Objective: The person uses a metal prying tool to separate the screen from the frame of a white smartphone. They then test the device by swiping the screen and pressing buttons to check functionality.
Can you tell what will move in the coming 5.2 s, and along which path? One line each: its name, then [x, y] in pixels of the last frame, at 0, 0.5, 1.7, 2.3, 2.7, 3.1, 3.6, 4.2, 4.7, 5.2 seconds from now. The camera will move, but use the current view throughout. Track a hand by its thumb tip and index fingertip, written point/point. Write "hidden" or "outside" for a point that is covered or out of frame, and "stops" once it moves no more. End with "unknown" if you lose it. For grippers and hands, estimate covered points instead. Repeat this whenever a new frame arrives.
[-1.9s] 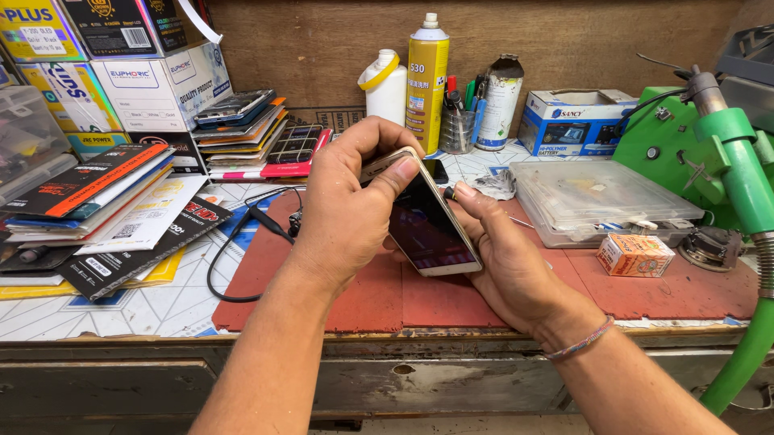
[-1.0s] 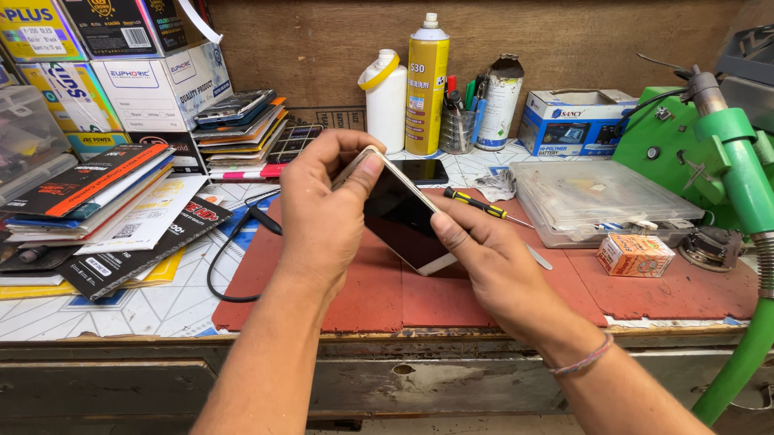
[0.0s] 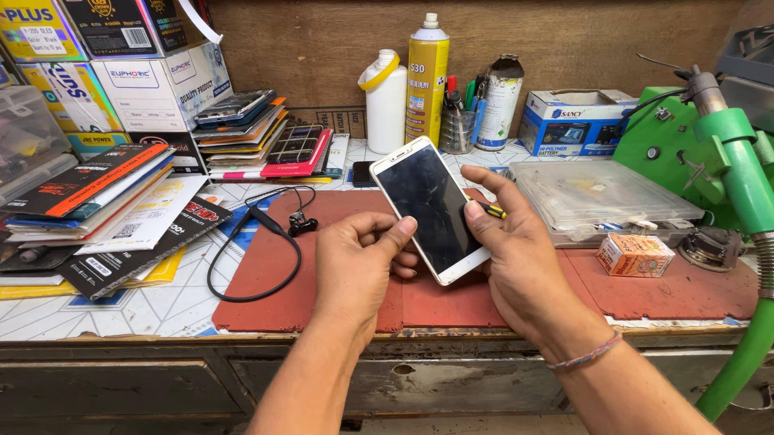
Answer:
white smartphone: [431, 210] [425, 212] [424, 213] [426, 237] [425, 237] [420, 238] [418, 234] [410, 236] stops
left hand: [410, 222]/[412, 227] [406, 222]/[408, 227] [401, 220]/[402, 227] [387, 213]/[402, 221] [386, 212]/[403, 223] [452, 249]/[424, 188] [463, 255]/[429, 181] [386, 206]/[410, 176] [384, 203]/[408, 173] [382, 203]/[402, 171]
right hand: [471, 205]/[462, 174] [466, 207]/[463, 171] [462, 202]/[445, 187] [469, 196]/[435, 208] [425, 256]/[422, 209] [458, 203]/[419, 207] [465, 212]/[420, 196] [418, 282]/[405, 194] [407, 285]/[409, 190] [408, 291]/[410, 190]

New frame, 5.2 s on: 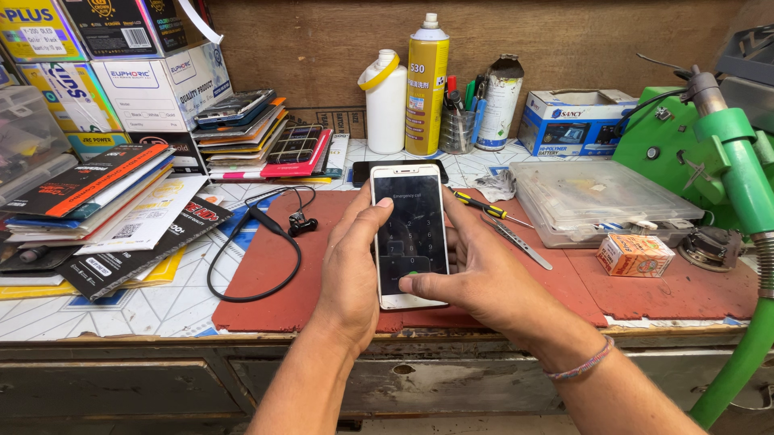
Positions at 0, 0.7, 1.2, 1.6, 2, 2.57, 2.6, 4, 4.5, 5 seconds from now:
left hand: [382, 202]/[402, 170] [381, 206]/[399, 168] [433, 229]/[419, 188] [453, 242]/[426, 191] stops
right hand: [408, 291]/[410, 189] [426, 287]/[420, 186] [425, 286]/[416, 179] [463, 211]/[417, 181] [455, 211]/[421, 180] [458, 214]/[421, 180] [459, 213]/[421, 179] [456, 215]/[418, 179] stops

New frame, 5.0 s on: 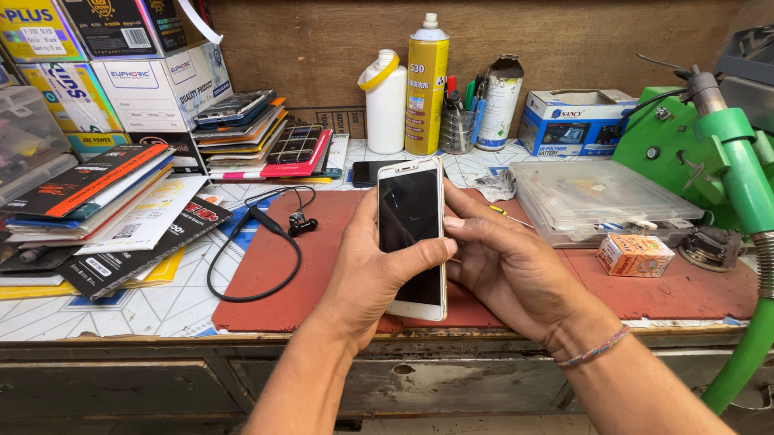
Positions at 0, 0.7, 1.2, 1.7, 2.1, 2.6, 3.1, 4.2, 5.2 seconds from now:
left hand: [451, 247]/[427, 189] [450, 247]/[428, 191] [451, 248]/[427, 193] [453, 248]/[426, 190] [452, 248]/[426, 192] [450, 248]/[428, 193] [451, 248]/[424, 191] [449, 248]/[425, 193] [444, 238]/[410, 193]
right hand: [454, 220]/[421, 179] [457, 222]/[422, 180] [457, 220]/[423, 179] [457, 220]/[421, 180] [456, 221]/[422, 178] [457, 220]/[423, 180] [456, 221]/[420, 181] [455, 222]/[419, 182] [455, 215]/[416, 198]

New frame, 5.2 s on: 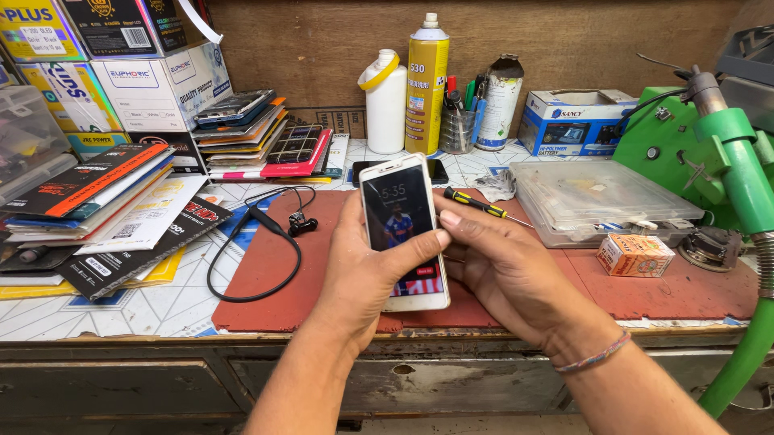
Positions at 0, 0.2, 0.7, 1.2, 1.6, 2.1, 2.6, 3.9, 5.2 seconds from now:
white smartphone: [404, 232] [399, 233] [395, 233] [394, 232] [399, 234] [395, 234] [395, 225] [399, 258] [401, 256]
left hand: [444, 237]/[410, 193] [431, 227]/[396, 193] [403, 208]/[392, 196] [422, 191]/[399, 169] [411, 182]/[388, 165] [388, 157]/[393, 172] [376, 156]/[385, 154] [381, 240]/[378, 231] [382, 230]/[380, 227]
right hand: [454, 215]/[416, 198] [450, 218]/[416, 205] [432, 234]/[413, 234] [439, 233]/[421, 233] [445, 225]/[419, 233] [443, 232]/[418, 236] [458, 221]/[434, 226] [428, 244]/[427, 233] [397, 292]/[397, 227]

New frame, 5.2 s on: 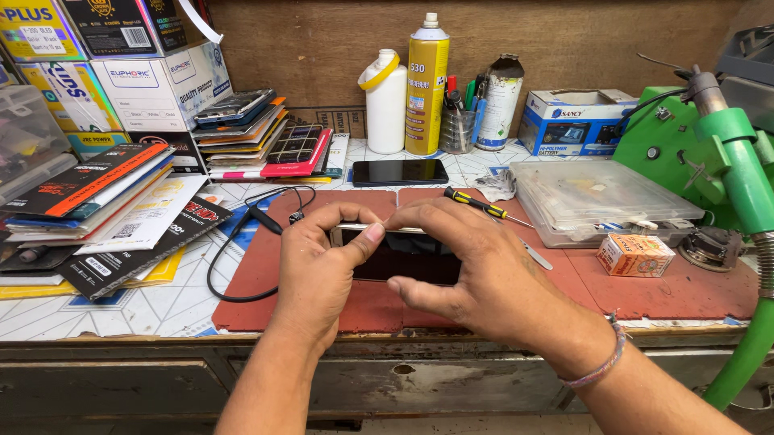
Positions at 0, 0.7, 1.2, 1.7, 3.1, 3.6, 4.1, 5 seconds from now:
right hand: [397, 291]/[396, 226] [399, 292]/[396, 231] [395, 301]/[395, 227] [394, 303]/[398, 213] [398, 296]/[395, 226] [395, 307]/[395, 224] [391, 308]/[393, 206] [397, 293]/[394, 228]

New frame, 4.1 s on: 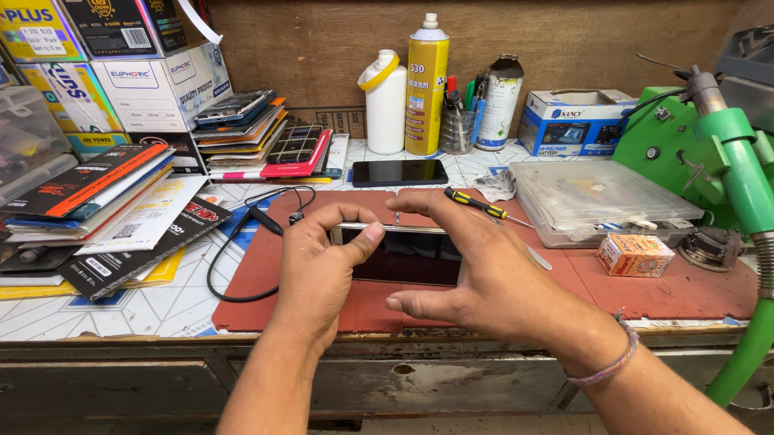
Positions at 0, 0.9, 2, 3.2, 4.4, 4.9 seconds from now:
right hand: [391, 308]/[393, 206] [396, 293]/[394, 228] [394, 302]/[391, 228] [391, 304]/[393, 223] [389, 303]/[389, 203] [395, 298]/[396, 169]

